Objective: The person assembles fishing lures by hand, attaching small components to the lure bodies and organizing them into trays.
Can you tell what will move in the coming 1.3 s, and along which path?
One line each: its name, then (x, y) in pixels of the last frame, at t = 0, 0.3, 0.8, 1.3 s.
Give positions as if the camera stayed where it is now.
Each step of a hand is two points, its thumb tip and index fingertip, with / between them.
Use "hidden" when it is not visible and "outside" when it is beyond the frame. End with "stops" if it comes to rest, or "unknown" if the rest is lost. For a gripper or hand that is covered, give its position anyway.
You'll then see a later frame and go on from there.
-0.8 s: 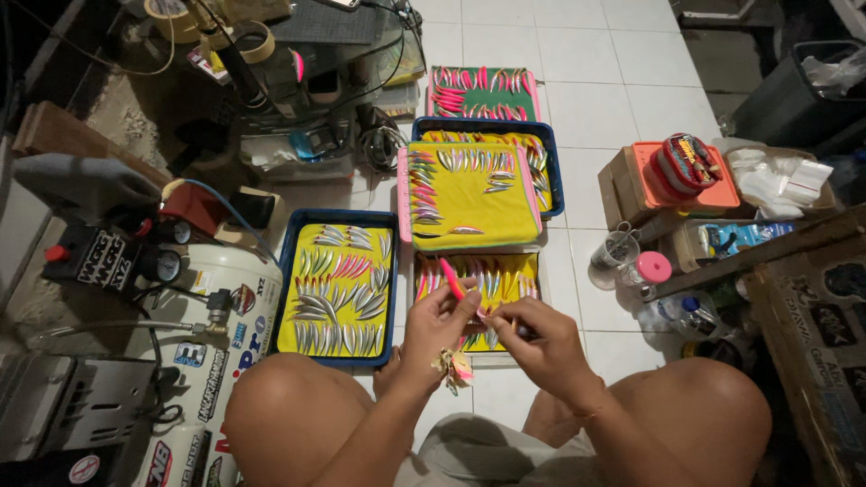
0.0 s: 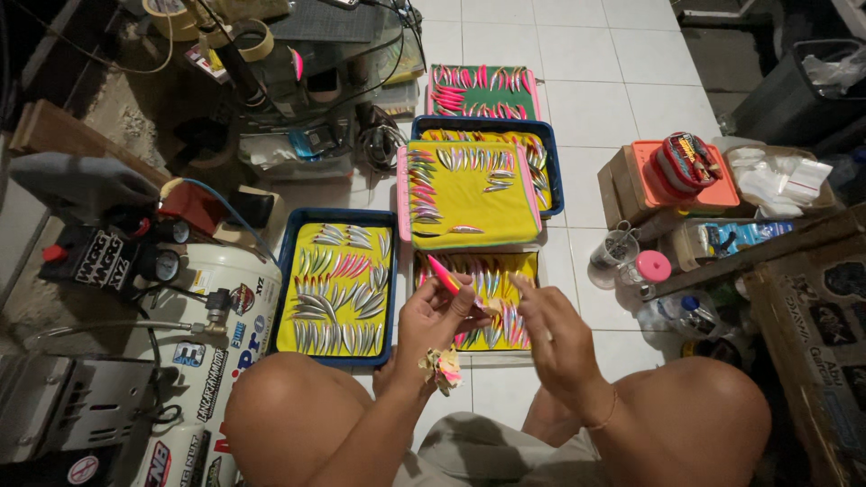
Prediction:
left hand: (470, 288)/(471, 282) (476, 295)/(474, 285) (484, 302)/(478, 286) (486, 304)/(481, 287)
right hand: (527, 306)/(514, 276) (499, 324)/(500, 301) stops

